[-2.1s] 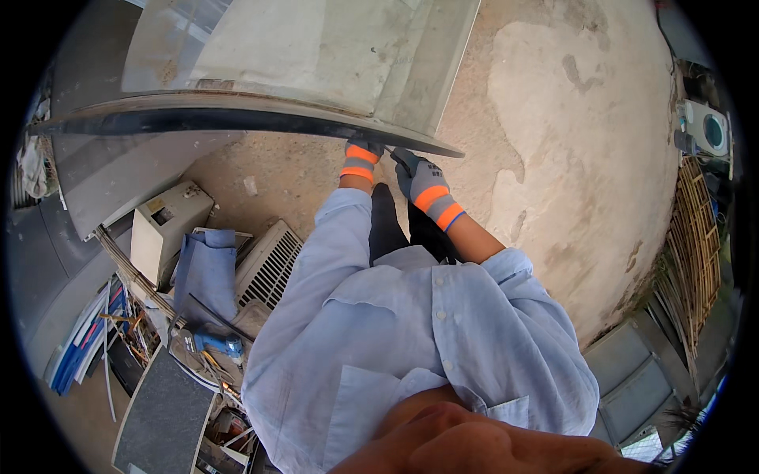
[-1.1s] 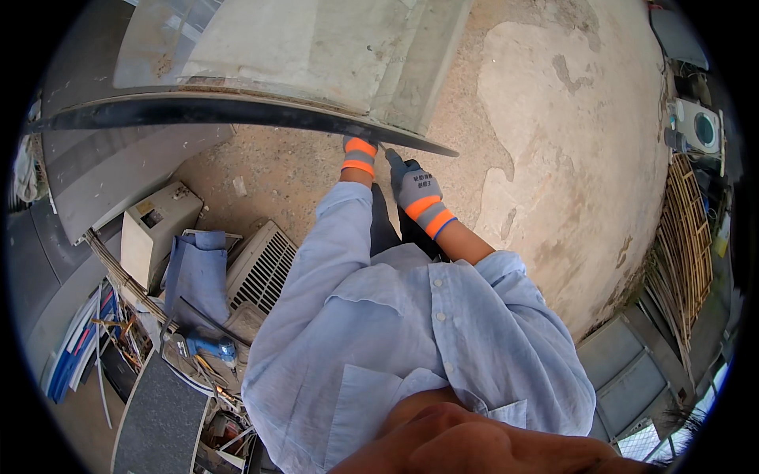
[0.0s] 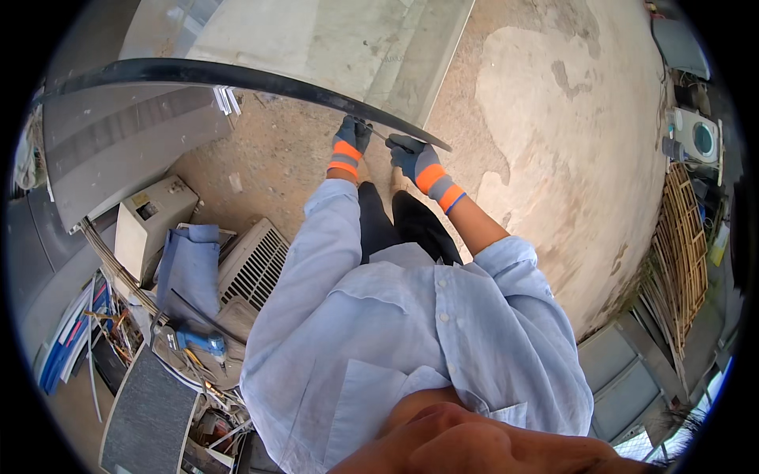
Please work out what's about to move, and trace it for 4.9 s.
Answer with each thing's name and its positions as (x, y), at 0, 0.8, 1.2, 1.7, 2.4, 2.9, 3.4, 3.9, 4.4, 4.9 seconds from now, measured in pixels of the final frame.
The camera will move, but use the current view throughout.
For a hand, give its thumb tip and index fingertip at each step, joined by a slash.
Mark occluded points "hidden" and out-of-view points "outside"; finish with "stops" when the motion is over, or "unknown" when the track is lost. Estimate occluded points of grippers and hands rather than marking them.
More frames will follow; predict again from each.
screwdriver with dark handle: (389, 141) (392, 139) (393, 140) (392, 140) (390, 139) (393, 139) (393, 140) (393, 141) (370, 156) (393, 154)
left hand: (349, 115)/(353, 120) (348, 114)/(352, 114) (350, 115)/(352, 113) (346, 118)/(350, 114) (351, 111)/(356, 111) (349, 113)/(353, 112) (349, 113)/(355, 112) (372, 120)/(362, 111) (349, 134)/(342, 128) (333, 134)/(335, 132)
right hand: (394, 149)/(390, 142) (403, 153)/(397, 139) (402, 154)/(399, 141) (403, 152)/(398, 138) (395, 150)/(390, 137) (403, 158)/(395, 140) (400, 156)/(405, 150) (401, 156)/(411, 152) (389, 168)/(382, 157) (403, 169)/(400, 150)

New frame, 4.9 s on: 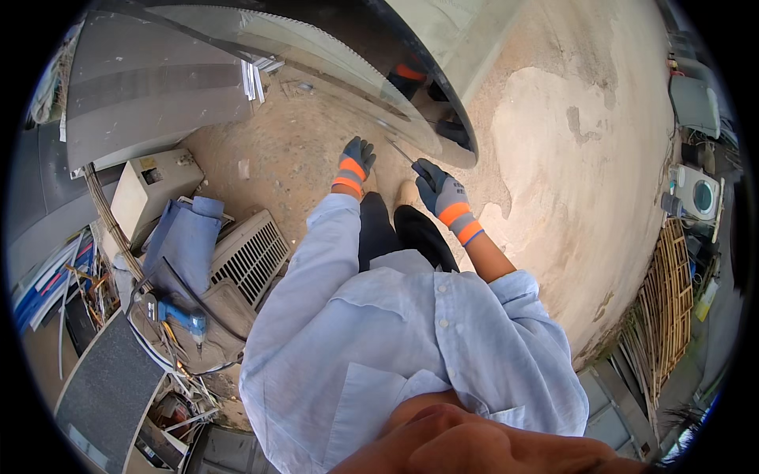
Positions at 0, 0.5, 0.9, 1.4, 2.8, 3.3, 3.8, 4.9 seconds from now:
screwdriver with dark handle: (414, 165) (350, 129) (331, 109) (331, 112) (327, 118) (332, 111) (329, 120) (327, 111)
left hand: (355, 137)/(357, 136) (309, 103)/(313, 102) (317, 83)/(325, 84) stops
right hand: (421, 180)/(420, 162) (355, 140)/(350, 122) (333, 124)/(333, 106) (336, 133)/(335, 111) (334, 141)/(330, 117) (338, 121)/(332, 106) (334, 143)/(332, 116) (328, 125)/(329, 113)

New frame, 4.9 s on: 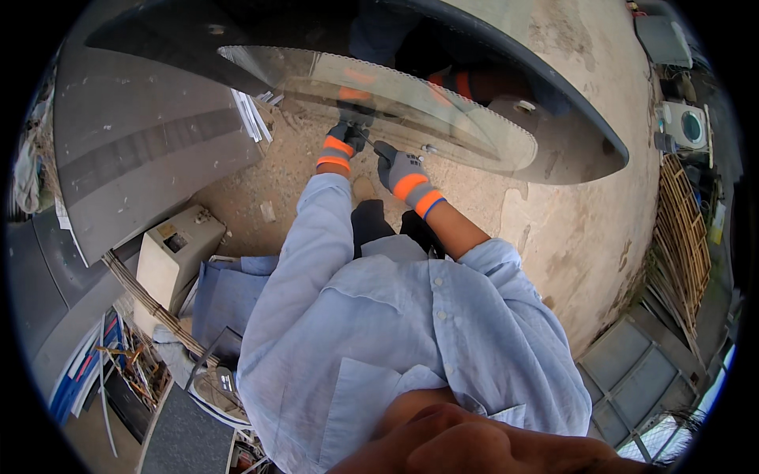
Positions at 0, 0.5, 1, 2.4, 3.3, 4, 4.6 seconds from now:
screwdriver with dark handle: (376, 146) (380, 148) (379, 154) (378, 146) (407, 167) (420, 163) (395, 142)
left hand: (341, 119)/(350, 117) (339, 119)/(344, 118) (343, 120)/(347, 121) (347, 191)/(343, 187) (343, 134)/(330, 125) (355, 127)/(335, 120) (348, 118)/(343, 114)
right hand: (382, 160)/(377, 147) (388, 165)/(384, 149) (385, 173)/(383, 153) (390, 158)/(392, 150) (413, 178)/(419, 176) (427, 175)/(423, 158) (403, 155)/(402, 143)

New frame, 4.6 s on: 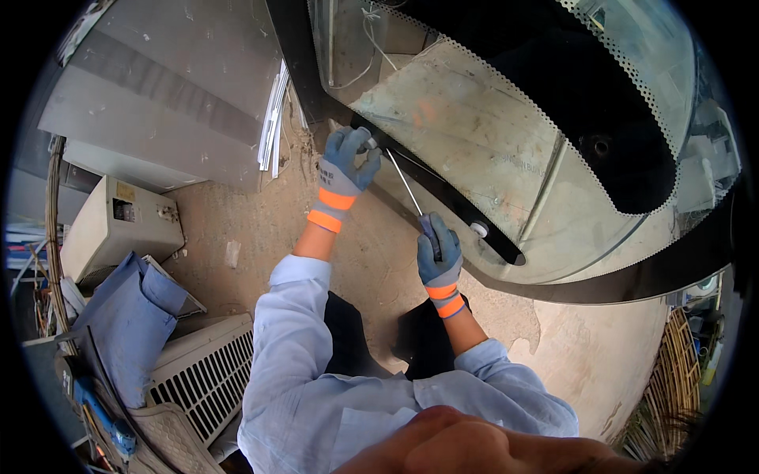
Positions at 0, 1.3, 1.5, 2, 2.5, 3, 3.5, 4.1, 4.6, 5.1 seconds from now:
screwdriver with dark handle: (421, 214) (404, 205) (403, 205) (393, 205) (379, 183) (406, 200) (404, 203) (396, 198) (414, 202) (397, 198)
left hand: (371, 148)/(367, 135) (374, 141)/(368, 121) stops
right hand: (424, 239)/(430, 218) (404, 228)/(410, 199) (404, 227)/(409, 201) (394, 230)/(401, 205) (382, 203)/(388, 177) (409, 225)/(414, 199) (408, 228)/(413, 201) (396, 234)/(404, 202) (418, 226)/(420, 196) (398, 237)/(404, 204)

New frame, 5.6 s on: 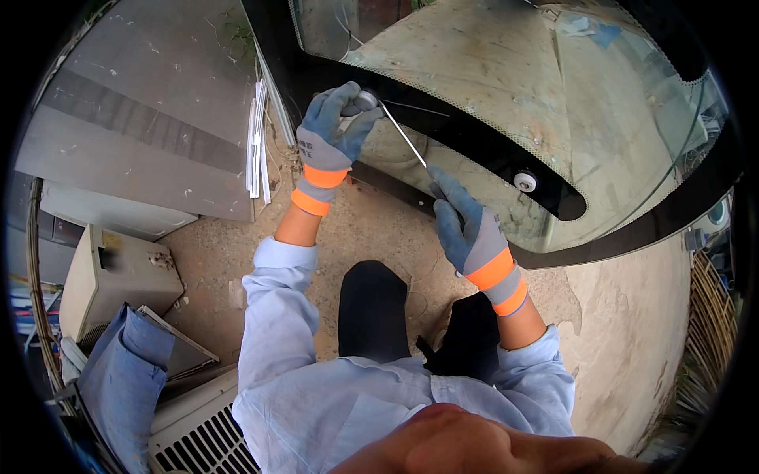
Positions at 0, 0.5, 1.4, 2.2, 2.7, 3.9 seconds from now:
right hand: (445, 209)/(438, 170) (452, 197)/(442, 162) (430, 218)/(425, 176) (441, 203)/(431, 170) (439, 202)/(425, 174) (439, 211)/(432, 166)

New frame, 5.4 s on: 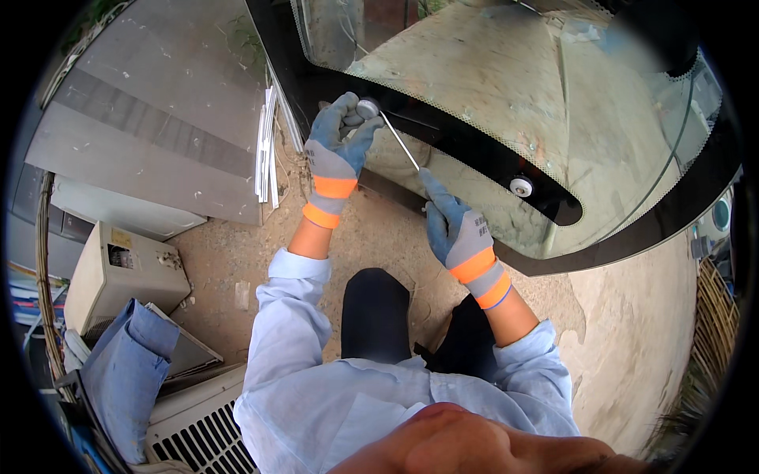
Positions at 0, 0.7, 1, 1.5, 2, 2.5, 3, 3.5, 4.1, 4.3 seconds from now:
screwdriver with dark handle: (420, 171) (431, 173) (437, 175) (424, 164) (440, 170) (422, 171) (446, 260) (436, 284) (522, 286) (522, 284)
left hand: (377, 123)/(353, 99) (371, 121)/(352, 98) (377, 122)/(353, 97) (374, 120)/(351, 97) (378, 119)/(354, 98) (364, 112)/(350, 96) (328, 192)/(332, 184) (360, 211)/(364, 206) (480, 244)/(485, 251) (484, 239)/(488, 251)
right hand: (433, 211)/(426, 171) (446, 198)/(430, 173) (453, 190)/(433, 168) (442, 200)/(434, 165) (458, 181)/(435, 160) (436, 189)/(424, 161) (459, 280)/(454, 253) (446, 302)/(441, 274) (527, 305)/(529, 283) (529, 301)/(529, 281)

